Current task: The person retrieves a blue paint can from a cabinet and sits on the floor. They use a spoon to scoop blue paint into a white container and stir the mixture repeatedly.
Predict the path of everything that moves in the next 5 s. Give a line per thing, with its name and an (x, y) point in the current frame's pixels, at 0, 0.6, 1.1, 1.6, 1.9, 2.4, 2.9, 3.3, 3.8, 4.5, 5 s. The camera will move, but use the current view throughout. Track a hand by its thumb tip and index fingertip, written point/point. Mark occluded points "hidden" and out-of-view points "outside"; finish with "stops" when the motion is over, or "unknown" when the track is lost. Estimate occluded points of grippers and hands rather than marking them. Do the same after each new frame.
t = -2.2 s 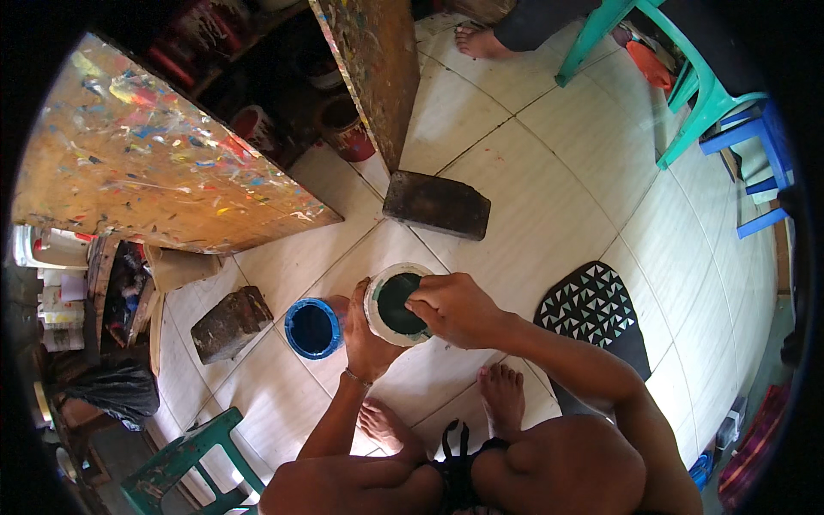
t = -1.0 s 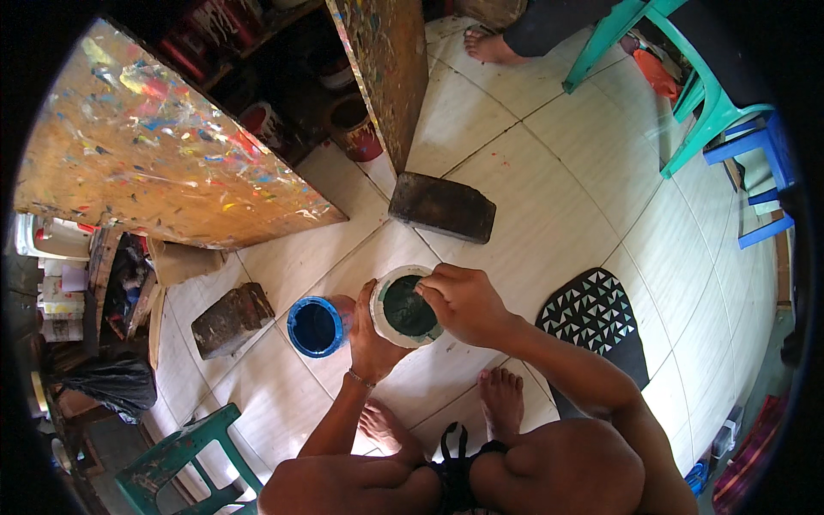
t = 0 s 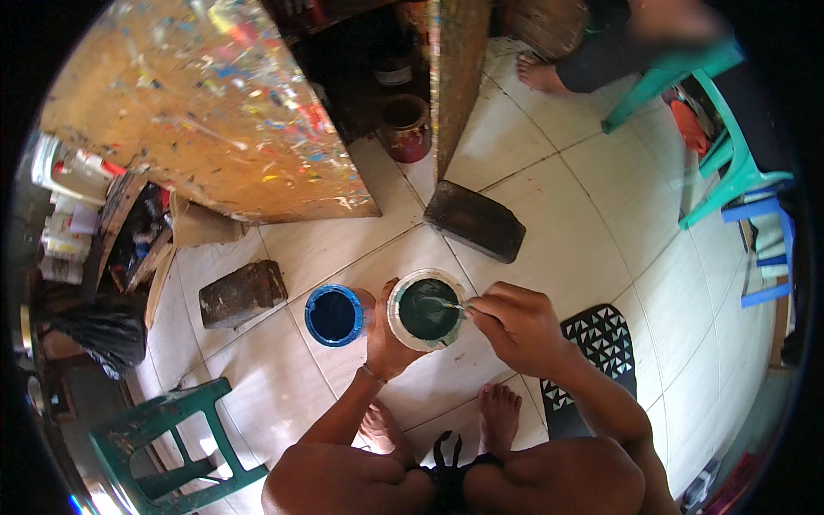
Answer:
right hand: (472, 318)/(469, 308) (511, 334)/(506, 313) (453, 313)/(448, 298) (460, 322)/(461, 316) (453, 316)/(453, 309) (441, 329)/(441, 322) (442, 326)/(446, 323) (453, 318)/(453, 312) stops

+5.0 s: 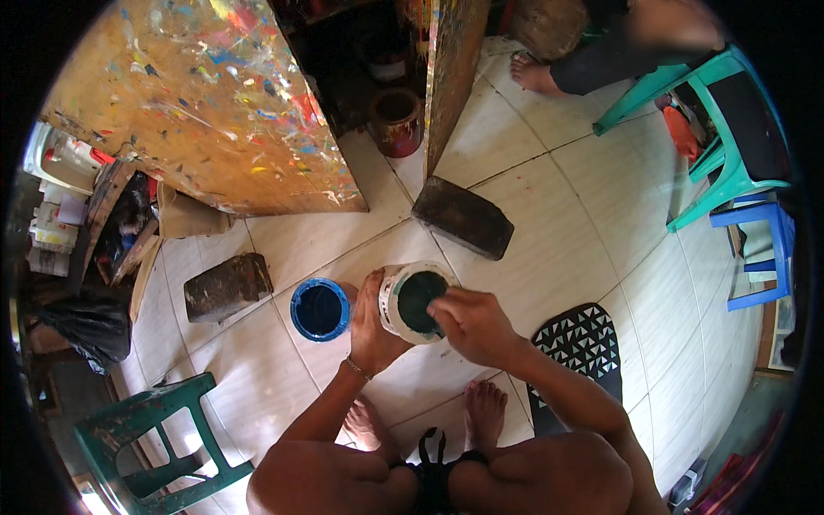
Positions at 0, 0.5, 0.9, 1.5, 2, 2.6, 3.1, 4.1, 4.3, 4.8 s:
white paint container: (417, 301) (417, 302) (418, 301) (418, 300) (417, 301) (418, 301) (418, 299) (426, 255) (432, 230) (468, 196)
paint-covered spoon: (431, 302) (433, 295) (432, 301) (430, 287) (424, 309) (426, 302) (427, 296) (461, 246) (484, 215) (526, 166)
left hand: (426, 325)/(396, 276) (427, 324)/(393, 272) (429, 324)/(397, 271) (426, 322)/(399, 273) (426, 322)/(395, 273) (426, 323)/(390, 269) (429, 325)/(385, 268) (438, 295)/(392, 230) (455, 269)/(404, 211) (486, 249)/(428, 179)
right hand: (437, 309)/(438, 310) (434, 306)/(436, 305) (439, 301)/(441, 302) (435, 304)/(438, 302) (434, 306)/(436, 305) (433, 308)/(436, 309) (436, 302)/(438, 304) (507, 225)/(496, 233) (541, 193)/(526, 202) (598, 156)/(580, 160)

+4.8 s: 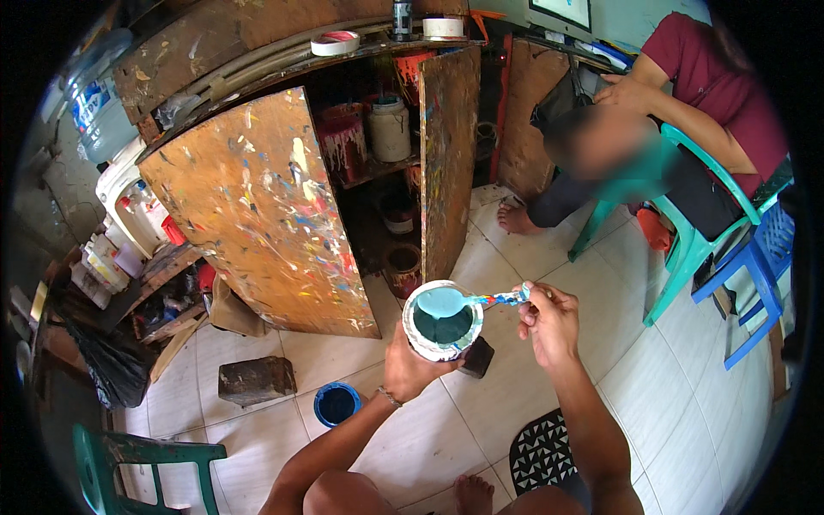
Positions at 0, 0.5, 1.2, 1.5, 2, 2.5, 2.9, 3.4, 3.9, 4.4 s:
white paint container: (442, 322) (446, 318) (443, 319) (424, 366) (414, 395) stops
paint-covered spoon: (479, 300) (483, 289) (481, 289) (439, 368) (417, 389) (425, 397) (427, 401) (429, 398) (432, 402) (434, 404)
blue paint can: (337, 404) (337, 404) (337, 404) (337, 404) (337, 404) (337, 404) (337, 404) (349, 400) (361, 394) (363, 394)
left hand: (461, 359)/(422, 313) (465, 358)/(422, 306) (462, 359)/(419, 306) (444, 397)/(409, 355) (435, 424)/(399, 385) (432, 441)/(390, 394) (372, 438)/(318, 417) (369, 427)/(329, 391) (369, 419)/(330, 376) (370, 419)/(332, 375)
right hand: (527, 285)/(515, 290) (534, 278)/(522, 282) (535, 279)/(521, 282) (457, 376)/(455, 370) (434, 406)/(421, 393) (443, 417)/(431, 404) (444, 416)/(437, 407) (450, 412)/(447, 404) (452, 420)/(449, 411) (451, 422)/(448, 412)

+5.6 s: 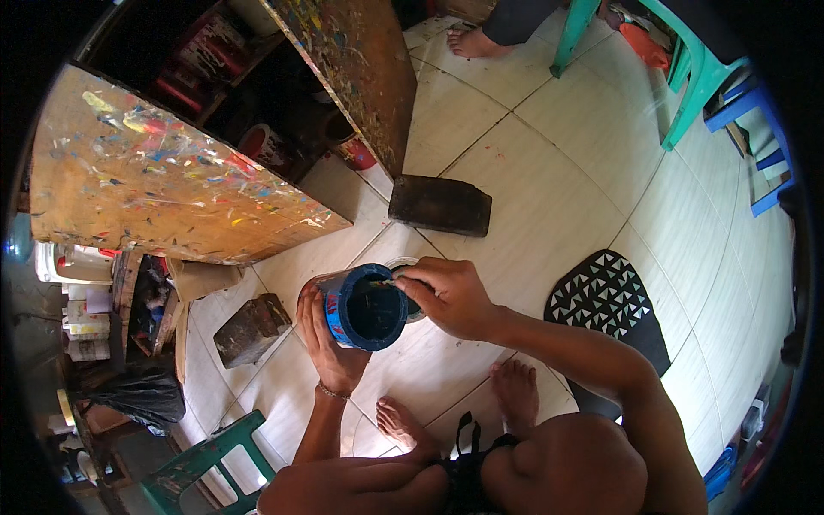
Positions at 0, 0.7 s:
paint-covered spoon: (389, 283) (391, 301)
right hand: (403, 283)/(401, 279) (402, 282)/(399, 299)

